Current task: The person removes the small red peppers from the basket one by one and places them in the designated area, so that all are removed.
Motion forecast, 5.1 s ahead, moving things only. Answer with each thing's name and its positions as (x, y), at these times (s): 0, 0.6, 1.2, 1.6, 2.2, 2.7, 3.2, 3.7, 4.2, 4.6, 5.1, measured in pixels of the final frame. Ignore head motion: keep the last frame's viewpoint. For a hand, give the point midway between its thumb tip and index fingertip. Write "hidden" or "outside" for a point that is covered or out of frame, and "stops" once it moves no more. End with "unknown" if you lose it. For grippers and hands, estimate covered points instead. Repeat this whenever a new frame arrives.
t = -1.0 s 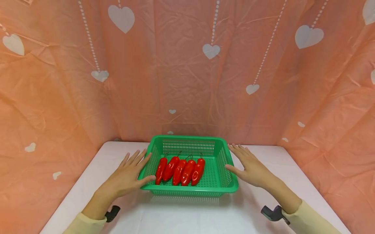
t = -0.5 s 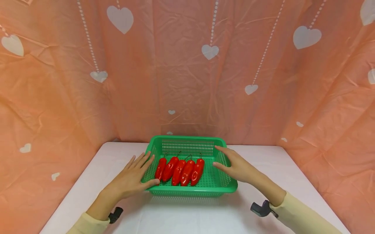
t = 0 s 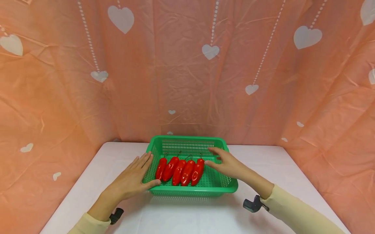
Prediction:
small red pepper: (198, 172) (198, 172) (198, 172) (198, 172) (198, 172) (198, 172) (198, 172) (197, 171) (197, 169) (197, 168) (199, 164)
right hand: (204, 155) (199, 161) (197, 164) (198, 165) (198, 166) (198, 166) (198, 167) (196, 166) (194, 164) (194, 163) (196, 158)

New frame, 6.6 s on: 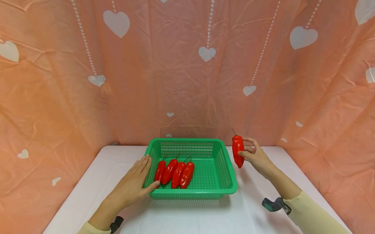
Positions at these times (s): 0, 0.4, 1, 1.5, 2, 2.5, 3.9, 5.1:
small red pepper: (238, 151) (242, 157) (241, 167) (240, 170) stops
right hand: (238, 145) (243, 152) (241, 162) (239, 165) (239, 166) (241, 165) (227, 148) (200, 153)

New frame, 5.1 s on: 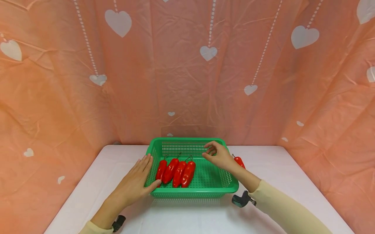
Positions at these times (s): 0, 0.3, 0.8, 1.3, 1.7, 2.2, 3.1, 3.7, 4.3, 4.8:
right hand: (201, 152) (197, 155) (193, 161) (190, 163) (189, 165) (190, 166) (188, 168) (188, 170) (187, 168) (186, 167)

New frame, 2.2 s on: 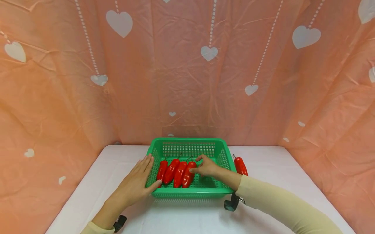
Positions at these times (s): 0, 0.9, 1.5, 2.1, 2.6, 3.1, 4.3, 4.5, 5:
small red pepper: (189, 175) (189, 175) (189, 175) (188, 174) (188, 173) (189, 172) (204, 151) (210, 150) (227, 147)
right hand: (191, 167) (189, 169) (189, 170) (188, 169) (186, 168) (186, 165) (201, 143) (208, 140) (226, 138)

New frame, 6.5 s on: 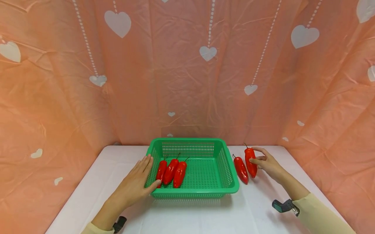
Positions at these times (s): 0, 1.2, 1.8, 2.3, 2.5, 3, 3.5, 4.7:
small red pepper: (251, 162) (250, 169) stops
right hand: (249, 154) (248, 162) (247, 162) (250, 162) (252, 159) (247, 153) (234, 148) (202, 151)

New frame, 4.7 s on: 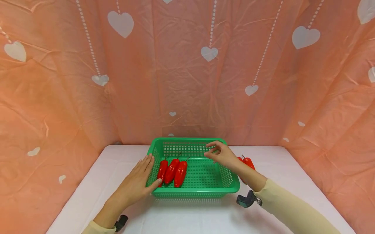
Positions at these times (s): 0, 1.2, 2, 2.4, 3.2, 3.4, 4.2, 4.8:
right hand: (203, 151) (184, 161) (182, 164) (182, 160) (183, 153) (184, 153) (182, 162) (180, 167)

